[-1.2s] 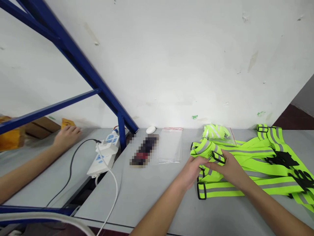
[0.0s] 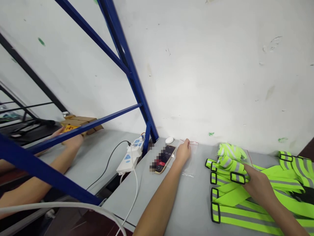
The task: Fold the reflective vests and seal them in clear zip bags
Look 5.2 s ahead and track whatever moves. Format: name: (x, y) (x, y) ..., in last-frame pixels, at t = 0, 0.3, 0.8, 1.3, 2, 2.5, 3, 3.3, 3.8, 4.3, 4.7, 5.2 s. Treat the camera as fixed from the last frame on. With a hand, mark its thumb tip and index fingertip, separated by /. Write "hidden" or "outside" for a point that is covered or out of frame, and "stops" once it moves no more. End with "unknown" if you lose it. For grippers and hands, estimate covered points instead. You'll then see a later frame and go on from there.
folded neon reflective vest: (232, 168) (261, 154) (242, 186) (239, 186) (242, 187) (245, 190) (244, 190) (244, 188) (240, 185) (238, 185) (242, 181) (236, 179)
clear zip bag: (189, 158) (222, 159) (219, 167) (213, 161) (216, 164) (213, 155) (217, 158) (216, 156) (219, 154) (217, 155) (221, 159) (215, 157)
left hand: (189, 145)/(191, 144) (221, 176)/(222, 178) (223, 184)/(226, 180) (218, 176)/(224, 177) (222, 178)/(223, 181) (229, 182)/(230, 186) (228, 180)/(232, 183) (231, 180)/(234, 184) (233, 177)/(228, 183) (231, 178)/(230, 185) (232, 175)/(228, 179) (235, 174)/(229, 164)
right hand: (247, 180)/(239, 171) (260, 164)/(260, 156) (263, 194)/(244, 180) (261, 194)/(241, 181) (243, 189)/(241, 185) (241, 190)/(239, 184) (242, 185)/(237, 179) (239, 184)/(236, 177) (240, 193)/(234, 175) (240, 192)/(233, 177) (242, 178)/(240, 171) (239, 185)/(235, 174)

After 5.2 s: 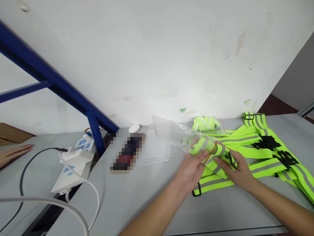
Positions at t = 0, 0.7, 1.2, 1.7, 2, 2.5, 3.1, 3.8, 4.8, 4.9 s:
folded neon reflective vest: (212, 153) (211, 154) (209, 154) (214, 153) (211, 156) (210, 157) (203, 153) stops
clear zip bag: (186, 138) (189, 137) (188, 132) (195, 136) (194, 137) (197, 140) (189, 138) (195, 140) stops
left hand: (210, 150)/(204, 139) (216, 157)/(205, 139) (213, 153)/(195, 134) (220, 157)/(212, 143) (212, 151)/(210, 144) (216, 154)/(218, 149) (211, 150)/(212, 146) (210, 151)/(214, 149) (207, 151)/(211, 147) (208, 153)/(212, 149)
right hand: (215, 158)/(211, 148) (215, 162)/(212, 148) (213, 159)/(212, 145) (217, 156)/(218, 143) (214, 155)/(212, 146) (222, 151)/(221, 145) (219, 158)/(208, 148) (215, 157)/(212, 142) (217, 170)/(212, 149) (222, 162)/(218, 150)

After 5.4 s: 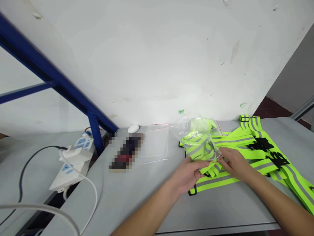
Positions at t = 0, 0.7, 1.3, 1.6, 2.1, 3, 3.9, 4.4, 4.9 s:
folded neon reflective vest: (200, 149) (205, 147) (206, 150) (205, 151) (201, 146) (202, 152) (213, 163) (208, 164) (212, 172)
clear zip bag: (197, 140) (206, 143) (206, 148) (205, 149) (202, 148) (202, 154) (212, 160) (208, 161) (212, 171)
left hand: (211, 162)/(212, 153) (205, 156)/(205, 150) (208, 158)/(205, 159) (205, 164)/(200, 169) (207, 170)/(205, 174) (212, 179)/(211, 147) (198, 141)/(208, 144) (208, 152)/(195, 139) (220, 168)/(204, 142)
right hand: (217, 157)/(220, 164) (213, 167)/(220, 172) (220, 161)/(225, 166) (213, 163)/(210, 151) (217, 157)/(214, 166) (221, 156)/(219, 156) (228, 153)/(220, 133) (211, 147)/(216, 133) (217, 148)/(217, 159)

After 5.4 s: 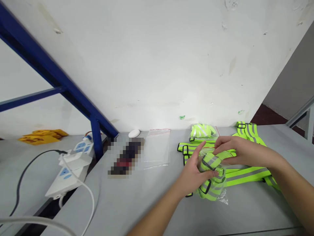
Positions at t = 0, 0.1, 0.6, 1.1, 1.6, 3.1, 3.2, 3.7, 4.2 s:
folded neon reflective vest: (212, 177) (211, 176) (210, 177) (211, 178) (210, 179) (208, 172) (208, 171) (208, 172) (210, 177)
clear zip bag: (212, 176) (212, 176) (211, 176) (212, 178) (211, 177) (209, 170) (209, 169) (209, 170) (211, 174)
left hand: (220, 173)/(205, 142) (217, 170)/(205, 141) (213, 169)/(212, 157) (213, 168)/(215, 159) (210, 169)/(212, 152) (206, 154)/(207, 151) (205, 153)/(206, 150) (203, 151)/(207, 150) (207, 152)/(208, 149)
right hand: (221, 162)/(214, 158) (217, 159)/(211, 158) (213, 155)/(207, 157) (210, 160)/(200, 156) (210, 159)/(202, 156) (211, 151)/(207, 151) (210, 153)/(207, 151) (209, 150)/(213, 153) (211, 152)/(213, 155)

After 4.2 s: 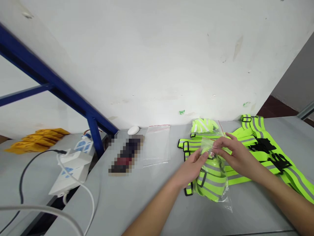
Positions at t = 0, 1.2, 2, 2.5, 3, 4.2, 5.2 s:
folded neon reflective vest: (211, 178) (212, 172) (212, 170) (213, 175) (212, 170) (213, 173) (213, 174)
clear zip bag: (213, 174) (213, 170) (213, 168) (214, 172) (212, 166) (212, 168) (212, 169)
left hand: (209, 151)/(210, 147) (214, 159)/(210, 144) (212, 153)/(211, 142) (214, 156)/(214, 147) (208, 155)/(206, 141) (208, 150)/(208, 141) (211, 154)/(210, 146)
right hand: (213, 150)/(216, 153) (211, 154)/(216, 155) (214, 153)/(218, 160) (213, 147)/(217, 154) (221, 145)/(222, 142) (216, 139)/(217, 144) (218, 143)/(222, 148)

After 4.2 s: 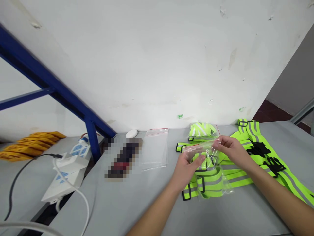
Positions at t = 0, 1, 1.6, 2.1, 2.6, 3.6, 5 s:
folded neon reflective vest: (210, 176) (210, 177) (211, 174) (212, 170) (209, 165) (208, 170) (209, 169)
clear zip bag: (209, 171) (209, 173) (209, 170) (210, 168) (208, 163) (208, 168) (208, 167)
left hand: (206, 154)/(206, 144) (208, 158)/(208, 149) (194, 148)/(198, 147) (190, 148)/(191, 148) (191, 154)/(193, 152) (203, 159)/(206, 157) (202, 158)/(204, 157)
right hand: (213, 143)/(214, 147) (215, 146)/(219, 151) (211, 147)/(212, 150) (214, 145)/(214, 147) (218, 148)/(218, 148) (212, 157)/(213, 157) (217, 155)/(216, 154)

